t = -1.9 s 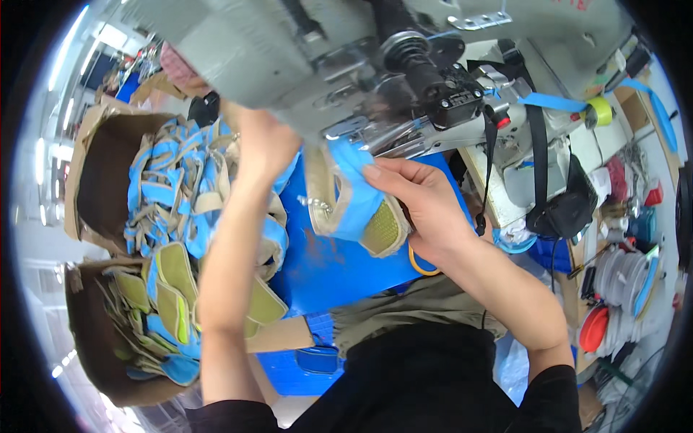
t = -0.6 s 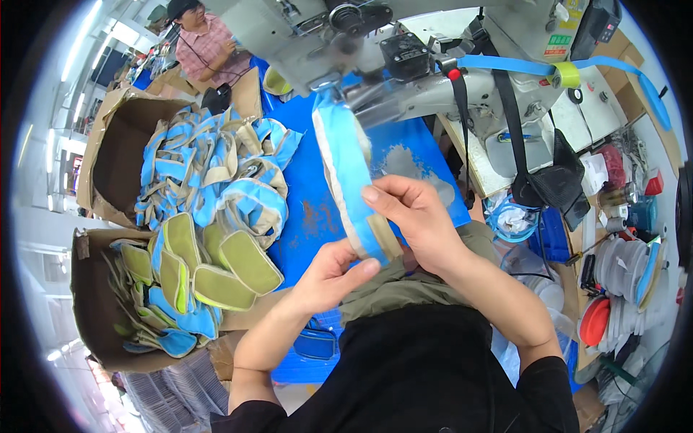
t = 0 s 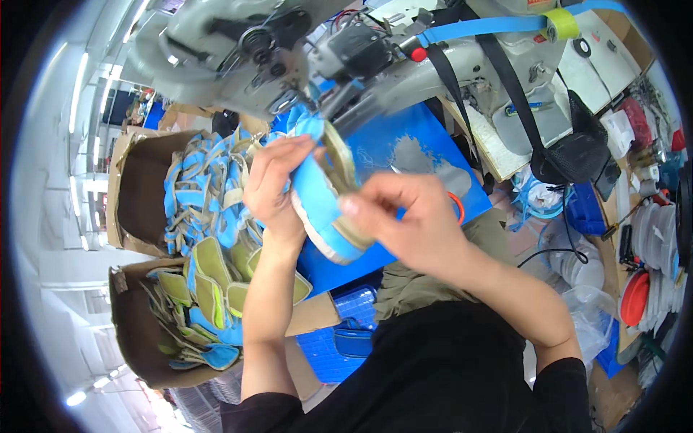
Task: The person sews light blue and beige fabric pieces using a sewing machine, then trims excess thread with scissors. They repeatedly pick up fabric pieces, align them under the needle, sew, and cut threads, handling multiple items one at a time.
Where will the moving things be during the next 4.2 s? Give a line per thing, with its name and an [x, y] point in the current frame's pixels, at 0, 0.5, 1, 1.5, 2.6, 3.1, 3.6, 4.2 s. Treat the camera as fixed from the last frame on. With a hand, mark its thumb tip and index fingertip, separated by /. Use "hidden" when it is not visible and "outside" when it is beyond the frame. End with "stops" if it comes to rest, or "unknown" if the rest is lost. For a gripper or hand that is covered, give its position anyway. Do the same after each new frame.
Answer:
blue and beige fabric pouch with green mesh: [323, 189] [323, 174] [333, 177] [332, 161] [315, 159] [313, 161] [324, 158] [328, 155]
left hand: [325, 155]/[311, 148] [312, 169]/[292, 167] [341, 178]/[321, 170] [361, 183]/[344, 174] [313, 146]/[300, 137] [310, 144]/[296, 134] [336, 155]/[321, 146] [331, 157]/[326, 151]
right hand: [342, 213]/[355, 210] [344, 170]/[347, 159] [349, 170]/[355, 163] [363, 176]/[369, 166] [335, 154]/[344, 139] [333, 149]/[341, 137] [341, 151]/[344, 140] [347, 155]/[345, 135]

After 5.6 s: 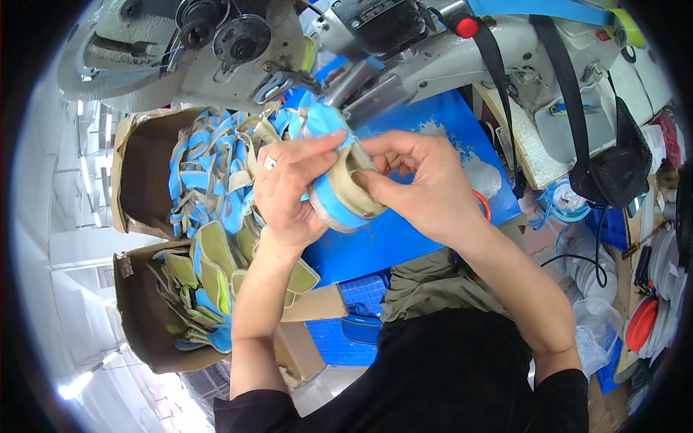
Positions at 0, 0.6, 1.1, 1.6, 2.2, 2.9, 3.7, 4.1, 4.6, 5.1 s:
blue and beige fabric pouch with green mesh: [338, 171] [344, 168] [322, 162] [320, 167] [334, 157] [334, 152] [326, 156] [339, 157] [344, 166] [348, 169]
left hand: [355, 174]/[331, 157] [356, 184]/[341, 167] [331, 153]/[307, 139] [341, 162]/[306, 141] [343, 156]/[326, 142] [330, 148]/[326, 133] [302, 127]/[320, 117] [341, 129]/[331, 109] [349, 120]/[325, 99] [352, 111]/[326, 88]
right hand: [361, 180]/[356, 160] [366, 179]/[362, 158] [345, 156]/[341, 137] [348, 158]/[345, 138] [348, 144]/[348, 122] [349, 129]/[353, 110] [347, 144]/[357, 131] [359, 149]/[361, 134] [370, 149]/[363, 133] [368, 146]/[359, 129]

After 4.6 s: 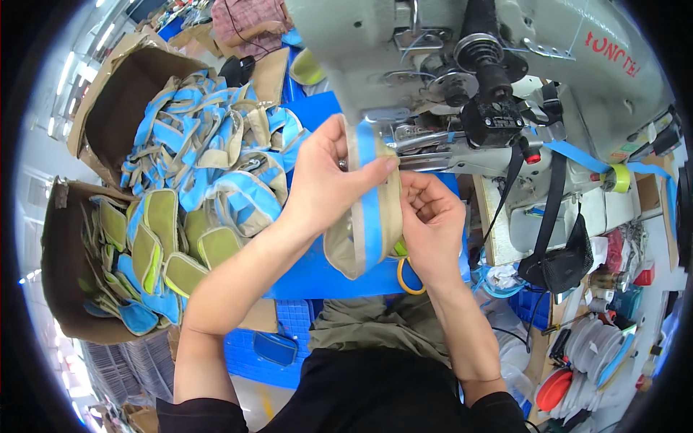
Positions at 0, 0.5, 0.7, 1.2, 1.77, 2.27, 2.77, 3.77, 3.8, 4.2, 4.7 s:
blue and beige fabric pouch with green mesh: [364, 200] [368, 204] [371, 200] [369, 208] [373, 211] [371, 198] [369, 185] [365, 173] [364, 171] [361, 168] [359, 167]
left hand: [392, 164]/[375, 133] [399, 158]/[377, 123] [386, 184]/[374, 159] [373, 208]/[381, 203] [398, 212]/[393, 201] [393, 185]/[388, 178] [382, 174]/[379, 163] [387, 169]/[383, 157] [387, 168]/[384, 155] [368, 167]/[374, 159] [365, 166]/[370, 155]
right hand: [391, 195]/[391, 179] [396, 193]/[391, 174] [395, 224]/[392, 200] [388, 255]/[388, 233] [394, 265]/[396, 245] [392, 245]/[393, 224] [387, 216]/[389, 197] [385, 191]/[386, 170] [384, 188]/[386, 166] [387, 192]/[396, 172] [377, 196]/[394, 177]

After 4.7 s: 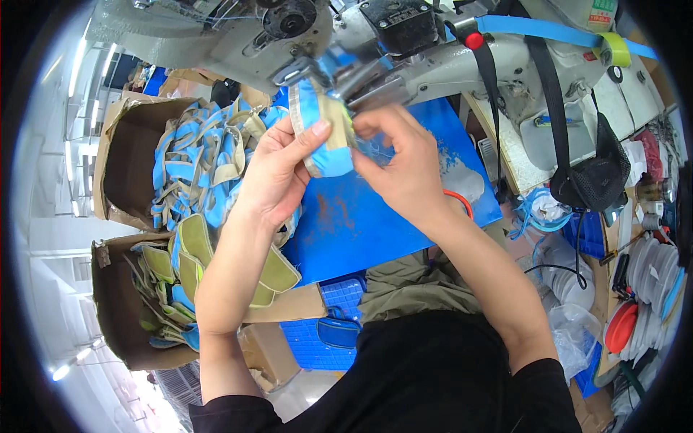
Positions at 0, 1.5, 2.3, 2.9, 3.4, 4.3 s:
blue and beige fabric pouch with green mesh: [322, 130] [329, 130] [333, 138] [334, 138] [342, 137] [335, 135]
left hand: [322, 126]/[329, 116] [341, 122]/[341, 113] [328, 120]/[345, 121] [339, 121]/[347, 121] [346, 108]/[346, 106] [324, 131]/[339, 124]
right hand: [353, 151]/[361, 127] [356, 145]/[358, 129] [357, 153]/[352, 130] [368, 167]/[365, 152] [370, 164]/[366, 147] [362, 150]/[361, 133]

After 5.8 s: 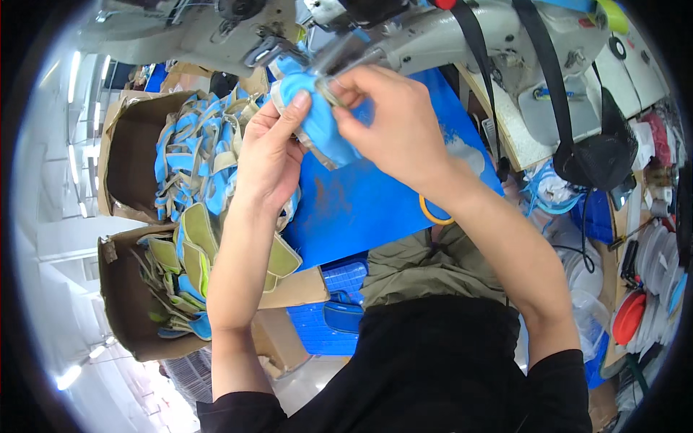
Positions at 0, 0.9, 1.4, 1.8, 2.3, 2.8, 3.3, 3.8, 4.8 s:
blue and beige fabric pouch with green mesh: [314, 114] [313, 112] [321, 112] [327, 112] [316, 114] [316, 115] [326, 110] [326, 110] [339, 100]
scissors with red and yellow handles: [433, 204] [433, 204] [433, 204] [433, 204] [433, 204] [433, 204] [433, 204] [414, 189] [427, 184]
left hand: [299, 99]/[310, 91] [309, 101]/[310, 89] [326, 102]/[325, 95] [325, 85]/[323, 80] [301, 95]/[305, 84] [290, 95]/[297, 83] [301, 155]/[308, 140] outside [324, 74]/[332, 97]
right hand: [339, 109]/[341, 93] [343, 119]/[342, 108] [352, 121]/[350, 111] [346, 113]/[343, 99] [340, 129]/[343, 111] [343, 133]/[350, 122] [408, 161]/[410, 139] [444, 214]/[445, 194] [447, 213]/[450, 171]

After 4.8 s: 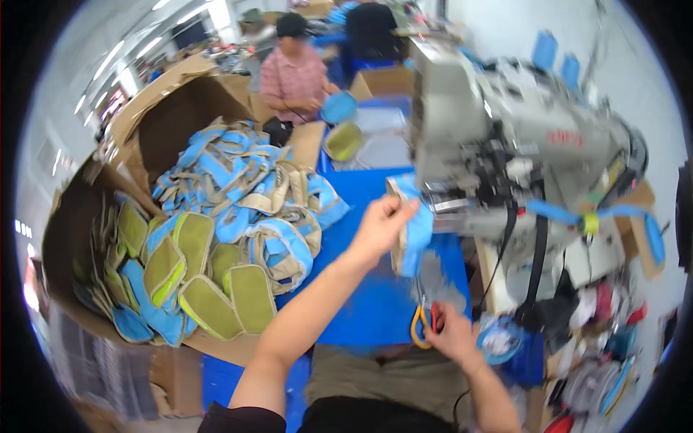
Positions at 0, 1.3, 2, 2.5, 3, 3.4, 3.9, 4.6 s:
blue and beige fabric pouch with green mesh: [410, 225] [343, 248] [366, 323] [346, 314] [364, 308] stops
scissors with red and yellow handles: [423, 309] [436, 300] [419, 314] [438, 307] [431, 298] [423, 300] stops
left hand: [416, 203]/[407, 220] [322, 242]/[334, 235] [328, 276]/[353, 278] [306, 270]/[331, 270] [394, 340]/[396, 327] [315, 282]/[312, 274] [367, 330]/[365, 314] [390, 351]/[386, 329]
right hand: [428, 334]/[441, 304] [423, 328]/[430, 299] [405, 333]/[420, 303] [439, 319]/[451, 302] [441, 320]/[446, 304] [418, 301]/[421, 285] [411, 426]/[386, 401] [391, 415]/[367, 396]

